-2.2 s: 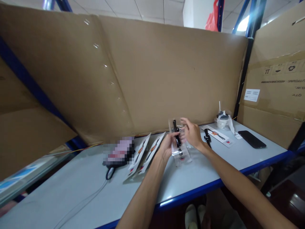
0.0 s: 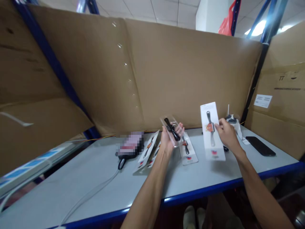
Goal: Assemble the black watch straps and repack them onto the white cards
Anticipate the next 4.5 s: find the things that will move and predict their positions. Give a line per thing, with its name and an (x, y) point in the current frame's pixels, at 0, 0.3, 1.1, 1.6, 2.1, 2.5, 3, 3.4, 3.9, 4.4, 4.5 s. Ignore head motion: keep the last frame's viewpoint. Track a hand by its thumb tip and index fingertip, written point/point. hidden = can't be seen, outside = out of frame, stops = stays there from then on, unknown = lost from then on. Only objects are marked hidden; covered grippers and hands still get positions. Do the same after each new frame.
black strap-shaped tool: (172, 129) (172, 129) (172, 129) (174, 128) (173, 125) (172, 122) (169, 120) (167, 119) hidden hidden hidden
clear plastic blister tray: (172, 131) (172, 131) (173, 129) (175, 128) (174, 124) (173, 121) (170, 119) (168, 118) hidden hidden hidden
white printed backing card: (212, 131) (206, 173) (204, 178) (201, 178) (190, 156) (187, 154) (185, 150) (181, 144) (178, 132) (175, 127) (170, 125)
right hand: (213, 126)/(212, 127) (199, 153)/(198, 147) (198, 159)/(197, 153) (197, 159)/(199, 151) (190, 142)/(194, 135) (191, 167)/(192, 163) (196, 166)/(201, 179) (191, 159)/(196, 170) (184, 147)/(187, 151) (182, 144)/(188, 147) (181, 140)/(186, 146)

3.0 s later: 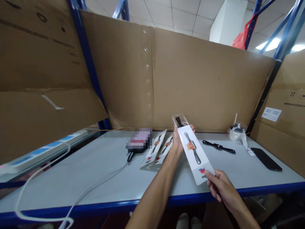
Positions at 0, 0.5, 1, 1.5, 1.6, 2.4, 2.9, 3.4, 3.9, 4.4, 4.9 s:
white printed backing card: (194, 153) (191, 147) (189, 134) (186, 130) (183, 126) (184, 135) (183, 146) (184, 145) (175, 147) stops
clear plastic blister tray: hidden hidden hidden hidden hidden (200, 133) (203, 136) (203, 131) (196, 127) (192, 128) (185, 134)
left hand: (176, 125)/(188, 123) (175, 125)/(188, 123) (180, 125)/(193, 124) (177, 123)/(190, 121) (172, 120)/(186, 119) (185, 132)/(186, 132) (182, 141)/(181, 139) (197, 141)/(193, 146) (192, 125)/(195, 125) (187, 123)/(193, 123) (179, 128)/(186, 127)
right hand: (205, 170)/(207, 185) (199, 162)/(202, 174) (194, 149)/(195, 154) (191, 147)/(196, 150) (191, 142)/(194, 149) (204, 134)/(204, 136) (205, 134)/(207, 137) (207, 131)/(209, 134) (200, 130)/(204, 133) (194, 134)/(195, 136) (204, 130)/(206, 135)

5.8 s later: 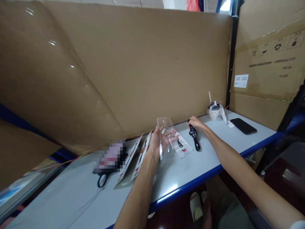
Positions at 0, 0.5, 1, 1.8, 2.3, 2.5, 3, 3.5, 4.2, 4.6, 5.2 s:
black strap-shaped tool: (193, 134) (184, 123) (182, 127) (178, 135) (169, 137) (156, 135) (144, 135) (142, 135) (162, 139) stops
clear plastic blister tray: (167, 135) (178, 137) (179, 137) (179, 137) (173, 139) (160, 135) (151, 134) (152, 132) (166, 134) stops
white printed backing card: (181, 144) (181, 144) (181, 144) (181, 144) (181, 144) (181, 144) (178, 145) (191, 151) (200, 226) outside outside
left hand: (159, 126)/(169, 123) (170, 128)/(178, 128) (171, 128)/(180, 129) (173, 129)/(182, 130) (164, 128)/(174, 124) (149, 128)/(159, 121) (134, 132)/(149, 122) (138, 130)/(152, 121) (158, 130)/(167, 124) stops
right hand: (185, 125)/(189, 126) (189, 110)/(191, 111) (186, 112)/(188, 114) (180, 120)/(179, 121) (186, 115)/(182, 115) (183, 123)/(181, 125) (176, 143)/(182, 139) (195, 136)/(196, 134) (198, 185)/(194, 161) (201, 181)/(196, 159) (205, 180)/(199, 159)

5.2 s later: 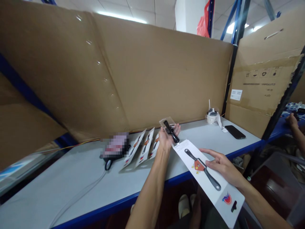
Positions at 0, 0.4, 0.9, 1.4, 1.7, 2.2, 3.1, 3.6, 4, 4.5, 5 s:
black strap-shaped tool: (171, 131) (172, 132) (171, 125) (166, 123) (169, 123) (168, 120) hidden hidden hidden hidden hidden
clear plastic blister tray: (170, 131) (172, 132) (172, 123) (167, 122) (169, 121) (169, 119) hidden hidden hidden hidden hidden
white printed backing card: (207, 178) (204, 179) (186, 158) (179, 151) (178, 153) (176, 148) (165, 133) (168, 134) (170, 132) (175, 132) (180, 134)
left hand: (162, 127)/(172, 122) (164, 127)/(173, 123) (167, 125)/(175, 123) (163, 125)/(173, 122) (164, 125)/(175, 121) (164, 123)/(176, 120) (166, 122)/(180, 120) (167, 123)/(181, 120) (170, 123)/(182, 121) (170, 123)/(183, 123) (175, 129)/(185, 127)
right hand: (203, 162)/(198, 151) (202, 162)/(198, 152) (189, 146)/(192, 140) (197, 163)/(201, 175) (197, 169)/(200, 185) (194, 165)/(196, 180) (181, 148)/(181, 158) (182, 150)/(181, 158) stops

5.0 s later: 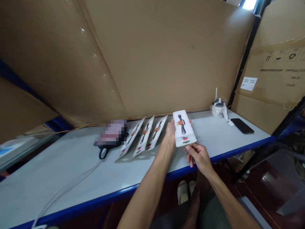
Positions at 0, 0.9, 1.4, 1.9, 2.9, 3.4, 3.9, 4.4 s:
white printed backing card: (184, 128) (183, 128) (183, 127) (184, 128) (185, 131) (189, 131) (169, 132) (169, 134)
white carded blister pack: (131, 137) (131, 137) (131, 137) (131, 137) (131, 137) (131, 137) (133, 142) (135, 147)
right hand: (186, 145)/(183, 151) (185, 145)/(184, 151) (186, 144)/(183, 152) (186, 141)/(183, 153) (192, 136)/(188, 137) (189, 138)/(187, 135) (173, 125)/(174, 129) (171, 125)/(171, 128)

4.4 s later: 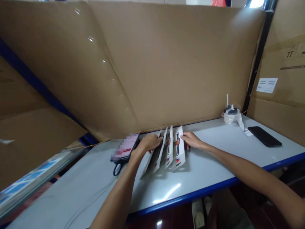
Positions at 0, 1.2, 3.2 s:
white printed backing card: (169, 147) (204, 131) (187, 144)
white printed backing card: (179, 148) (209, 128) (206, 131)
white carded blister pack: (146, 163) (189, 141) (164, 160)
white carded blister pack: (160, 151) (196, 135) (175, 151)
left hand: (162, 138)/(158, 144) (189, 148)/(192, 134) (179, 136)/(179, 130)
right hand: (180, 137)/(181, 141) (206, 124)/(207, 126) (187, 142)/(184, 138)

